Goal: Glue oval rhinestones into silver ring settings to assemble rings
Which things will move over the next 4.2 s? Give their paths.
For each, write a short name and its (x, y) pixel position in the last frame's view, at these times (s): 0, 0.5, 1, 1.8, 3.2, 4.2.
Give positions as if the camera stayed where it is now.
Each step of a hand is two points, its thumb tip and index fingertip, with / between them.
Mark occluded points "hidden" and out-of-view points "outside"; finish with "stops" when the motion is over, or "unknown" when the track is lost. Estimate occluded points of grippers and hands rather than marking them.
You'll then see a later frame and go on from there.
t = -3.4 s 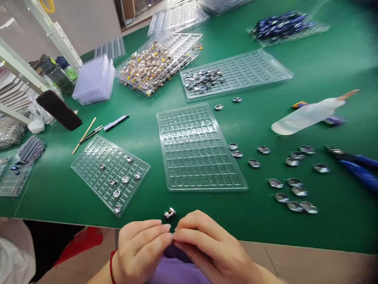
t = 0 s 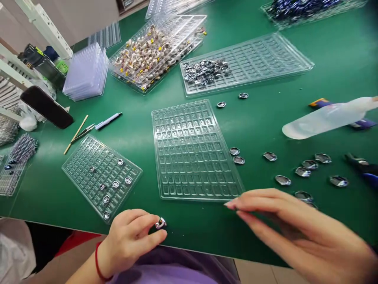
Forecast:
silver ring setting with yellow tag: (161, 223) (169, 233) (172, 241) (174, 240) (166, 234) (164, 239)
oval rhinestone: hidden hidden (192, 243) (197, 252) (197, 259) (176, 265)
blue-handled cutting pliers: (366, 170) (366, 170) (366, 170) (366, 170) (366, 170) (300, 267)
left hand: (153, 226)/(166, 231) (158, 227)/(170, 228) (158, 238)/(170, 239) (162, 242)/(171, 240) (162, 238)/(170, 236) (167, 273)/(179, 270)
right hand: (246, 214)/(238, 210) (204, 238)/(193, 238) (201, 243)/(195, 248) (204, 268)/(208, 269) (219, 267)/(198, 273) (286, 272)/(267, 234)

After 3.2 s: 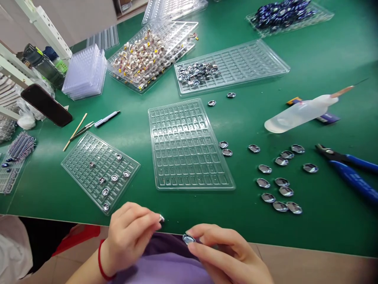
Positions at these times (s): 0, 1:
oval rhinestone: (189, 239) (170, 244)
blue-handled cutting pliers: (347, 166) (275, 242)
left hand: (158, 223)/(165, 219) (162, 251)/(173, 249)
right hand: (208, 245)/(189, 250) (264, 243)/(248, 213)

